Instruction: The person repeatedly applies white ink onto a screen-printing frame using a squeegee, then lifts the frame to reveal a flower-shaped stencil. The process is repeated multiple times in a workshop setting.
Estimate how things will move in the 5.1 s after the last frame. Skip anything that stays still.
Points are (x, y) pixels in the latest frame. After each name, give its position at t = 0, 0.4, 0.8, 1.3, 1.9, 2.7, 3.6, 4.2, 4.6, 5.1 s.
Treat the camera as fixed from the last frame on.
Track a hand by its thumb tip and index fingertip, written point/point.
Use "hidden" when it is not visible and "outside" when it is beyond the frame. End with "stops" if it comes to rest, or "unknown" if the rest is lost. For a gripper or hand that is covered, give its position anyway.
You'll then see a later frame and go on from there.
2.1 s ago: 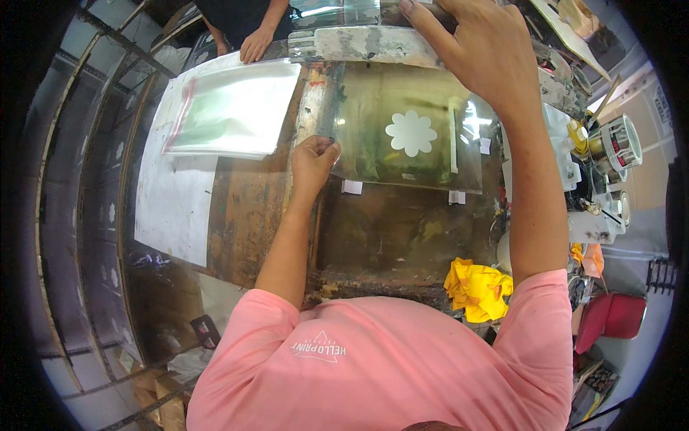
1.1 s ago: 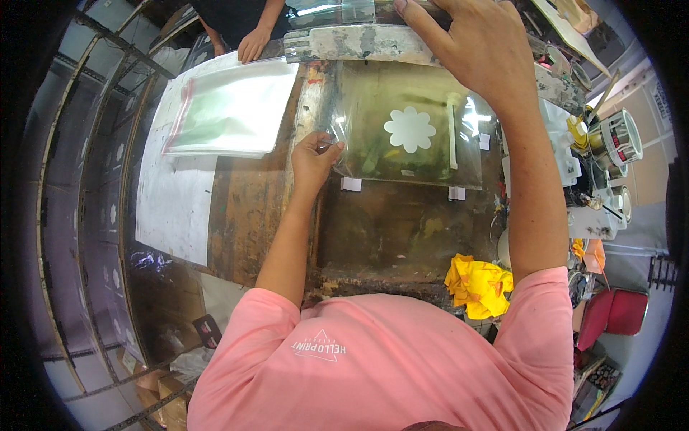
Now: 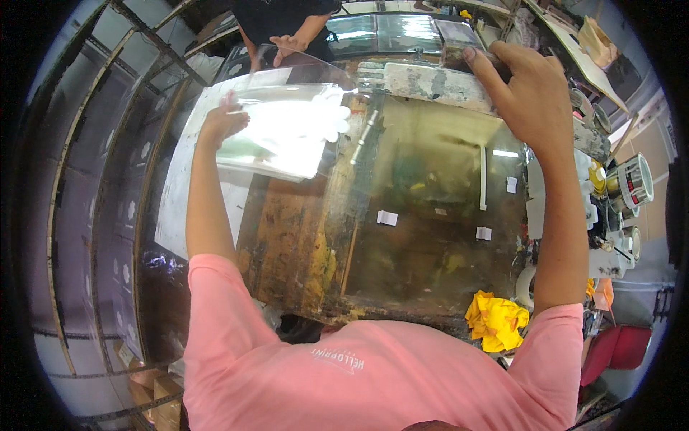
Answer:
clear plastic bag: (307, 116) (283, 121) (242, 69) (242, 69) (242, 69) hidden hidden hidden hidden hidden
clear plastic bag: hidden hidden hidden (270, 129) (315, 136) (378, 158) (417, 174) (410, 167) (420, 169) (420, 169)
left hand: (244, 115)/(241, 108) (235, 115)/(217, 107) (296, 155)/(282, 155) (269, 134)/(270, 139) (331, 140)/(321, 145) (395, 159)/(385, 161) (335, 186)/(313, 165) (328, 188)/(306, 181) (269, 128)/(278, 141) (269, 135)/(244, 131)
right hand: (472, 58)/(496, 63) (476, 60)/(499, 63) (468, 58)/(491, 52) (465, 59)/(491, 65) (464, 48)/(490, 48) (467, 51)/(496, 65) (468, 46)/(499, 66) (466, 62)/(492, 61) stops

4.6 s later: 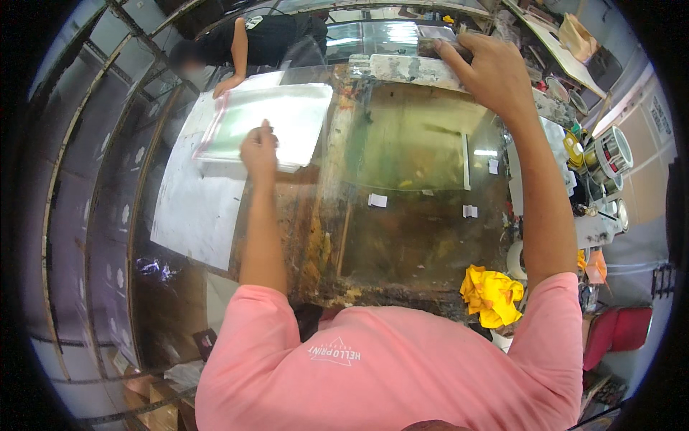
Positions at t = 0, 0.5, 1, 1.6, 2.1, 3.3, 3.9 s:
screen-printing frame: (420, 56) (421, 62) (438, 62) (434, 63) (435, 120) (433, 149) (441, 146)
wooden squeegee: (459, 50) (452, 52) hidden hidden (453, 121) (434, 91) (447, 188)
clear plastic bag: (398, 138) (398, 138) (427, 155) (424, 156) (417, 178) hidden hidden
left hand: (266, 122)/(273, 134) (265, 130)/(241, 127) (460, 234)/(443, 180) (466, 237)/(451, 183) (393, 149)/(365, 119) (391, 225)/(356, 177) (393, 201)/(359, 168)
right hand: (440, 49)/(463, 51) (434, 50)/(463, 51) (434, 33)/(465, 50) (437, 29)/(465, 45) (430, 117)/(449, 98) (413, 91)/(421, 84) (426, 185)/(442, 178)

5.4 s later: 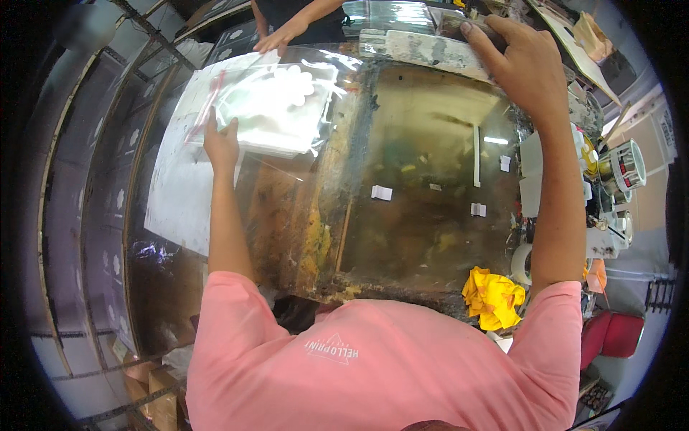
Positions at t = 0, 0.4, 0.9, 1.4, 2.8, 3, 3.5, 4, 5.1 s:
screen-printing frame: (444, 41) (442, 39) (448, 53) (465, 61) (444, 145) (442, 139) (444, 138) (463, 116) (438, 34)
wooden squeegee: (482, 32) (482, 31) (476, 42) hidden (446, 177) (446, 96) (452, 132) (484, 129) (487, 27)
clear plastic bag: (274, 99) (271, 66) (271, 66) (271, 66) hidden hidden hidden hidden hidden
clear plastic bag: hidden (259, 117) (406, 139) (433, 149) hidden hidden hidden (441, 173) (316, 106)
left hand: (234, 124)/(214, 110) (281, 159)/(286, 138) (418, 204)/(398, 154) (473, 235)/(463, 175) (390, 221)/(363, 178) (392, 219)/(362, 166) (392, 213)/(361, 166) (400, 159)/(353, 117) (259, 113)/(244, 95)
right hand: (470, 34)/(487, 26) (467, 33)/(489, 38) (463, 37)/(492, 53) (464, 29)/(488, 42) (424, 189)/(431, 168) (426, 97)/(433, 90) (430, 139)/(439, 128) (456, 128)/(478, 123) (476, 25)/(495, 23)

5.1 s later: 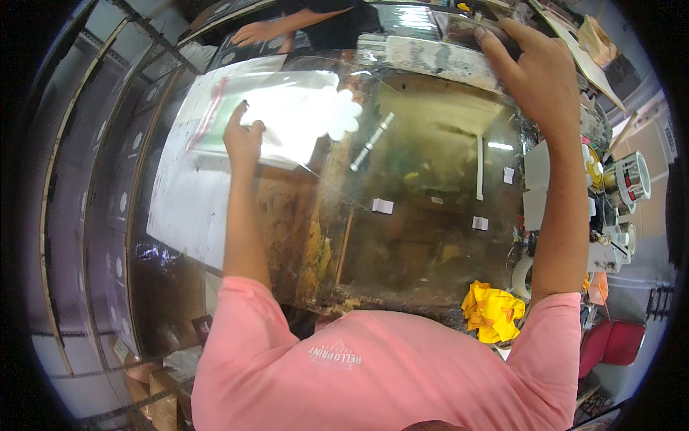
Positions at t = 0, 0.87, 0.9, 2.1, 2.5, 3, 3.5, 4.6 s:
screen-printing frame: (441, 45) (444, 52) (445, 50) (476, 69) (471, 70) (450, 150) (447, 149) (462, 136)
wooden squeegee: (493, 38) (491, 49) (492, 46) hidden hidden (459, 194) (452, 139) (477, 171)
clear plastic bag: (318, 116) (268, 51) (268, 51) hidden hidden hidden hidden hidden
clear plastic bag: hidden (259, 119) (260, 118) (434, 160) (434, 161) hidden hidden (439, 207)
left hand: (260, 122)/(245, 104) (275, 118)/(269, 122) (284, 118)/(276, 121) (462, 246)/(450, 192) (462, 241)/(451, 190) (398, 216)/(372, 173) (389, 233)/(365, 185) (396, 181)/(359, 142)
right hand: (482, 36)/(501, 33) (479, 51)/(499, 40) (479, 48)/(498, 37) (480, 29)/(501, 44) (477, 36)/(500, 49) (441, 201)/(450, 191) (432, 148)/(439, 135) (450, 169)/(469, 158)

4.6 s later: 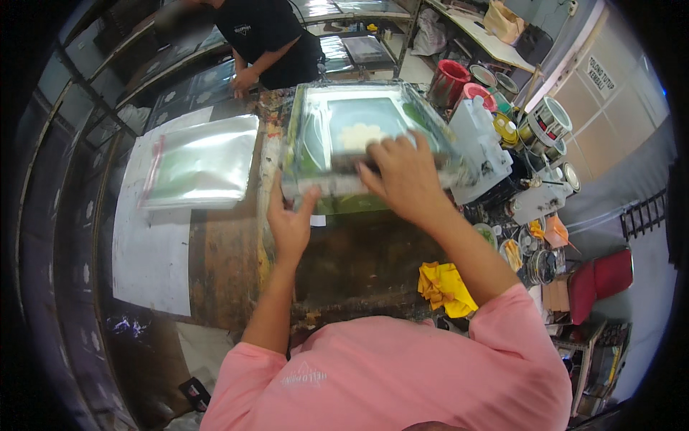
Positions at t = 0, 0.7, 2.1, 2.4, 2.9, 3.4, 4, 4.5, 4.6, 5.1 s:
screen-printing frame: (366, 138) (346, 61) (328, 69) (347, 81) (355, 78) (347, 78) (366, 157) stops
wooden squeegee: (385, 163) (368, 45) (366, 49) hidden hidden hidden (380, 208) (363, 127) (360, 109) (378, 178)
clear plastic bag: (361, 203) (358, 158) (219, 86) (219, 86) hidden hidden hidden hidden hidden hidden
clear plastic bag: hidden hidden (199, 164) (315, 165) (354, 171) (353, 170) hidden hidden hidden hidden
left hand: (320, 193)/(283, 168) (333, 179)/(308, 159) (227, 166)/(226, 168) (361, 213)/(338, 188) (405, 242)/(387, 192) (404, 237)/(388, 188) (332, 236)/(296, 204) (331, 243)/(297, 205) (334, 242)/(296, 200) (333, 235)/(295, 200)
right hand: (361, 168)/(375, 154) (346, 45)/(367, 37) (352, 52)/(374, 43) (348, 58)/(376, 60) (346, 45)/(373, 51) (348, 49)/(374, 52) (358, 216)/(366, 207) (346, 134)/(351, 126) (343, 116)/(349, 111) (356, 188)/(366, 175)

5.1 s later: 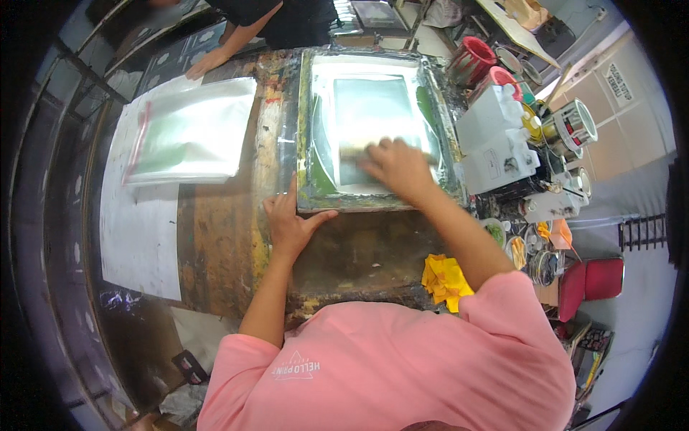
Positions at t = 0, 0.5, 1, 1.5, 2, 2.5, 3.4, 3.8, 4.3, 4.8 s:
screen-printing frame: (375, 129) (385, 97) (375, 31) (354, 26) (350, 31) (342, 32) (381, 40) (374, 43) (375, 130) (375, 134)
wooden squeegee: (388, 156) (413, 89) (400, 5) (401, 7) (402, 15) (406, 11) hidden hidden (396, 163) (378, 125)
clear plastic bag: hidden (382, 156) (370, 139) (271, 115) (202, 110) (202, 110) hidden hidden hidden hidden
clear plastic bag: hidden hidden hidden hidden hidden (182, 140) (362, 147) (361, 148) hidden hidden
left hand: (334, 216)/(294, 175) (323, 156)/(265, 119) (344, 183)/(309, 153) (215, 137)/(199, 127) (228, 161)/(208, 152) (235, 132)/(232, 136) (435, 221)/(416, 164) (433, 216)/(414, 161) (338, 203)/(303, 166) (333, 225)/(298, 181)
right hand: (363, 165)/(375, 152) (373, 89)/(396, 75) outside/(404, 9) (373, 4)/(404, 6) (379, 13)/(416, 22) (381, 12)/(416, 21) outside/(403, 7) outside (369, 173)/(379, 161) (355, 138)/(362, 122)

